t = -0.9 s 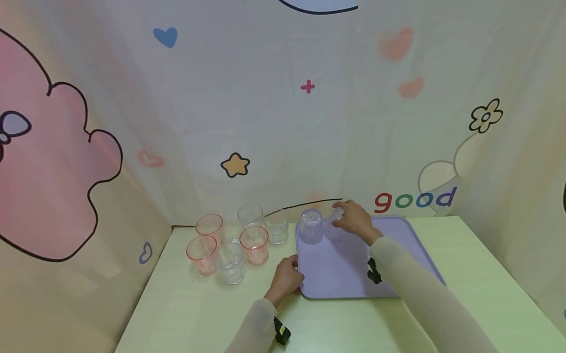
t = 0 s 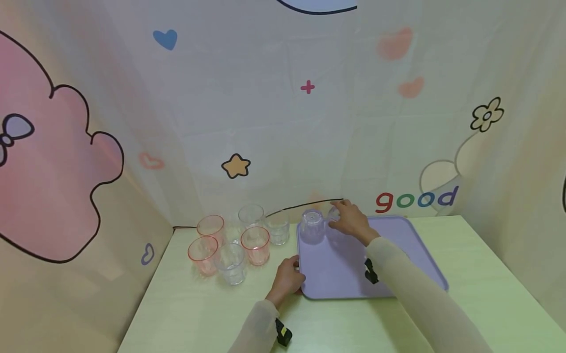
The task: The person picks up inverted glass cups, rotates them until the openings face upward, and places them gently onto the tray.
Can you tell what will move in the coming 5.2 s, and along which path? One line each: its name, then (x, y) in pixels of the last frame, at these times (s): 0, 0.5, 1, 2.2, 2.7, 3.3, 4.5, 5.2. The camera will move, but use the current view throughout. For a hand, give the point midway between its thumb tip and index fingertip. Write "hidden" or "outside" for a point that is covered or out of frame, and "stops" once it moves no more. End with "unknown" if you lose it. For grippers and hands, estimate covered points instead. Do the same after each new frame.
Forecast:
right hand: (330, 210) (337, 208) (352, 216) (400, 236) (419, 244) (431, 251) (430, 257) (430, 257)

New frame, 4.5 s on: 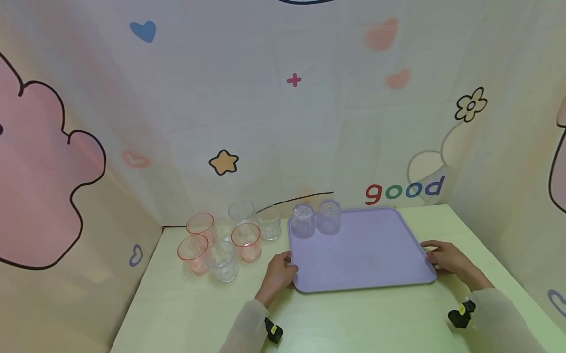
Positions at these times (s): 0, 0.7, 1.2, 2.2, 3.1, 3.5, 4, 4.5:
left hand: (296, 254) (294, 251) (289, 251) (255, 249) (241, 251) (237, 251) stops

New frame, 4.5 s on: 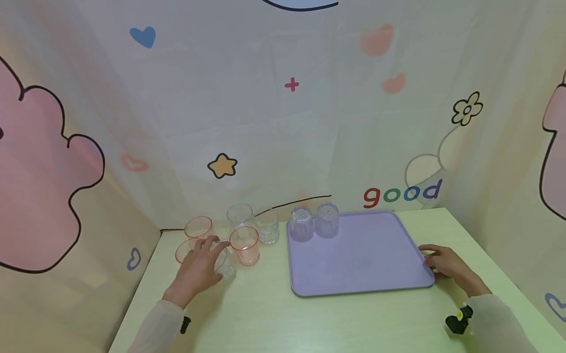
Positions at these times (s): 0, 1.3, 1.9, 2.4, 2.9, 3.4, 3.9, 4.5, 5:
clear glass cup: (223, 262) (236, 246) (245, 246) (258, 242) (271, 238) (288, 238) (299, 242) (306, 243) (312, 242)
left hand: (232, 253) (239, 243) (249, 242) (260, 238) (271, 233) (285, 234) (295, 238) (300, 241) (298, 236)
right hand: (416, 250) (417, 250) (411, 236) (383, 223) (355, 219) (332, 227) (318, 236) (318, 241) (323, 239)

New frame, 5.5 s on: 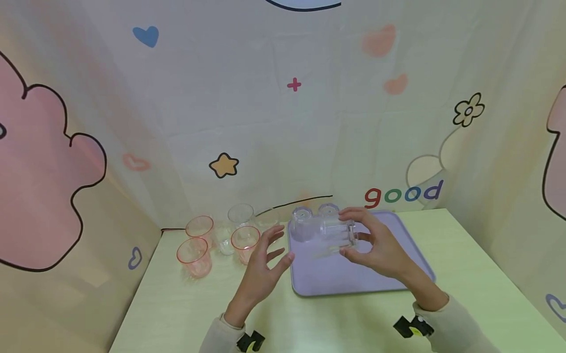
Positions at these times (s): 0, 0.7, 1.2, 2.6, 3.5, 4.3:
clear glass cup: (331, 237) (355, 220) (364, 213) (368, 207) (358, 217) (352, 218)
left hand: (292, 236) (292, 243) (292, 249) (295, 257) (295, 265) (294, 263)
right hand: (339, 231) (357, 215) (364, 207) (363, 204) (356, 208) (346, 207)

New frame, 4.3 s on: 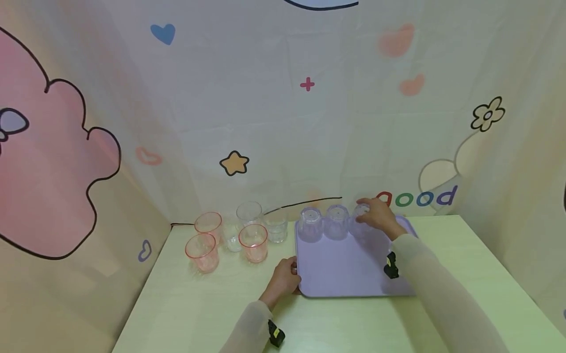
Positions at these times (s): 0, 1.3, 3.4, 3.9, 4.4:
right hand: (356, 209) (374, 214) (425, 252) stops

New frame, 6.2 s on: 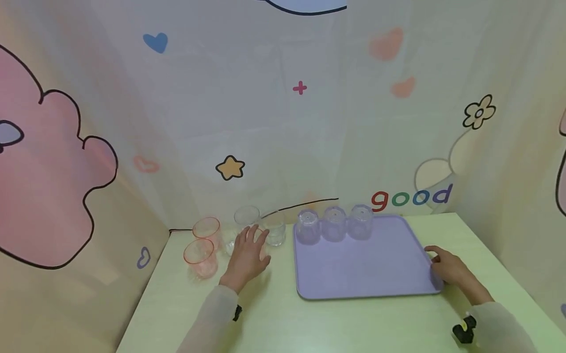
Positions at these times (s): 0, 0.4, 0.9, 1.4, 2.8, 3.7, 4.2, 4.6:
pink glass cup: (253, 246) (253, 246) (253, 246) (255, 244) (269, 237) (283, 239) (292, 239) (300, 239)
left hand: (272, 239) (271, 240) (268, 240) (269, 239) (277, 234) (284, 236) (290, 235) (294, 233)
right hand: (423, 252) (423, 252) (423, 252) (424, 252) (426, 249) (392, 231) (363, 233) (338, 239)

